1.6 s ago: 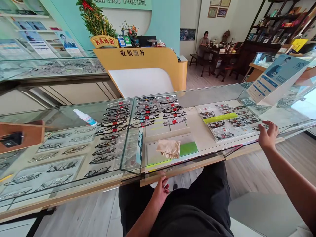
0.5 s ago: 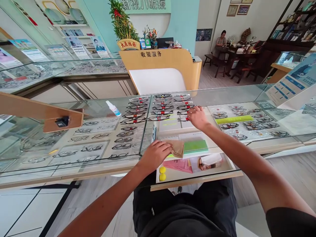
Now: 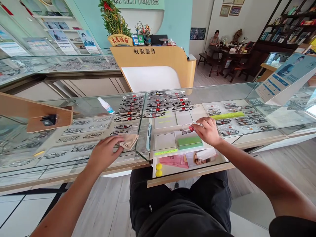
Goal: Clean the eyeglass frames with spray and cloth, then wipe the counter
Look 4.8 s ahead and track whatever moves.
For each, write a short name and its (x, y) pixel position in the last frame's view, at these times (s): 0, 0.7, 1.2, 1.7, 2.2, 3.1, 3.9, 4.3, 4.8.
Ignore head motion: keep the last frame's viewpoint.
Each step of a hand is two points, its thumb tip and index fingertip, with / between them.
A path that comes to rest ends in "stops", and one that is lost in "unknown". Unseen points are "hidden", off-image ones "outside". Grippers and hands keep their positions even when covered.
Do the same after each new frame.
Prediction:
clear pinkish eyeglasses with red tag: (190, 128) (197, 166) (212, 135) (210, 134) stops
thin dark round eyeglasses: (183, 109) (183, 109) (183, 109) (183, 109) (183, 109) (180, 108) (192, 147) (193, 156) (196, 148)
black round eyeglasses with red tag: (181, 104) (181, 104) (181, 104) (181, 104) (181, 104) (179, 104) (193, 159) (190, 165) (188, 164)
left hand: (122, 144)/(125, 140) (126, 140)/(125, 138) (126, 139)/(125, 137) (126, 139)/(125, 137) (124, 139)/(124, 137) (122, 141)/(122, 139) (124, 139)/(123, 138) stops
right hand: (196, 128)/(192, 126) (200, 162)/(201, 162) (213, 133)/(213, 133) unknown

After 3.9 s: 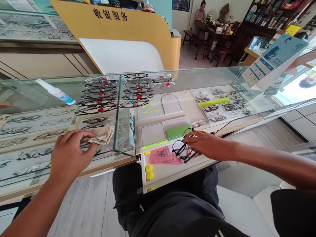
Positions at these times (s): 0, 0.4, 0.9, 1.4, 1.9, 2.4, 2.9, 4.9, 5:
thin dark round eyeglasses: (184, 140) (185, 149) (186, 139) (195, 114) (194, 112) stops
black round eyeglasses with red tag: (185, 152) (182, 158) (179, 157) (179, 157) (179, 157) (178, 159) (178, 163) (195, 118) (195, 118)
right hand: (197, 149)/(187, 150) (190, 146)/(187, 145) (189, 136)/(188, 137) (197, 114)/(196, 115) (195, 112)/(192, 111) (185, 157)/(184, 157) (183, 163)/(182, 163) (186, 138)/(186, 135) (186, 146)/(187, 145)

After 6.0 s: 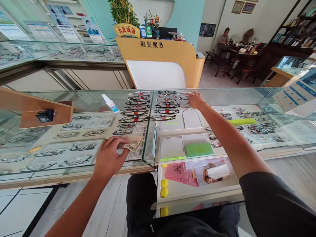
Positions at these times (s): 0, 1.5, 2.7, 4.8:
thin light eyeglasses with red tag: (186, 101) (194, 126) (211, 123) (214, 125)
thin dark-rimmed eyeglasses: (186, 97) (195, 124) (210, 119) (211, 119)
left hand: (125, 147)/(126, 144) (127, 144)/(127, 143) (127, 145)/(127, 142) (131, 143)/(128, 143)
right hand: (189, 102)/(188, 100) (199, 132)/(193, 126) (214, 123)/(211, 123) unknown

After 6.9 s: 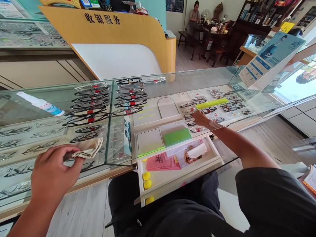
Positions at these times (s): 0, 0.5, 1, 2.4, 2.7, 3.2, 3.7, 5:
transparent eyeglasses with red tag: (155, 80) (155, 80) (155, 80) (155, 80) (155, 80) (155, 80) (153, 80) (173, 139)
left hand: (80, 152)/(78, 152) (81, 152)/(78, 152) (79, 152)/(78, 152) (79, 152)/(77, 152) (78, 152)/(77, 152) (76, 154)/(76, 153) (81, 155)/(64, 136) (90, 154)/(70, 136)
right hand: (195, 120)/(191, 117) (195, 121)/(193, 119) (193, 117)/(191, 114) (193, 116)/(192, 116) (190, 116)/(188, 114) (172, 174)/(168, 181) (153, 88)/(152, 82) (174, 155)/(170, 142)

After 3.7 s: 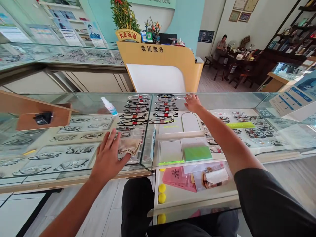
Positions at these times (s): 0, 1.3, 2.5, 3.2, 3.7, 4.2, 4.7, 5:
beige cleaning cloth: (130, 146) (130, 146) (130, 146) (131, 146) (122, 151) hidden hidden hidden
transparent eyeglasses with red tag: (185, 97) (195, 154) (206, 116) stops
left hand: (128, 150)/(121, 132) (134, 150)/(125, 133) (129, 149)/(128, 130) (124, 149)/(127, 144) (118, 149)/(120, 141) (164, 122)/(163, 122) (170, 123)/(166, 121) (171, 124)/(167, 123)
right hand: (185, 103)/(184, 98) (196, 170)/(192, 156) (204, 119)/(204, 118) (183, 167)/(190, 170) (224, 135)/(228, 140) (240, 129)/(242, 125) stops

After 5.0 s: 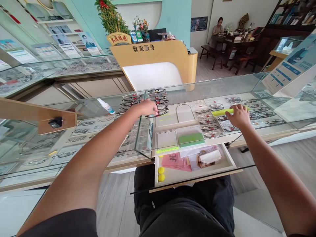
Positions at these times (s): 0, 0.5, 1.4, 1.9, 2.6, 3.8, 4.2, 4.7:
dark oval eyeglasses with red tag: (157, 113) (196, 163) (193, 136) stops
black eyeglasses with red tag: (159, 108) (200, 153) (192, 129) stops
dark brown eyeglasses with red tag: (159, 101) (159, 101) (159, 101) (159, 101) (159, 101) (181, 112) (206, 157) (188, 121)
left hand: (159, 115)/(156, 115) (198, 163)/(194, 161) (194, 138)/(192, 140) (194, 136)/(192, 133) (196, 140)/(195, 136) (177, 122)/(179, 114) (204, 167)/(205, 160) (193, 128)/(189, 123)

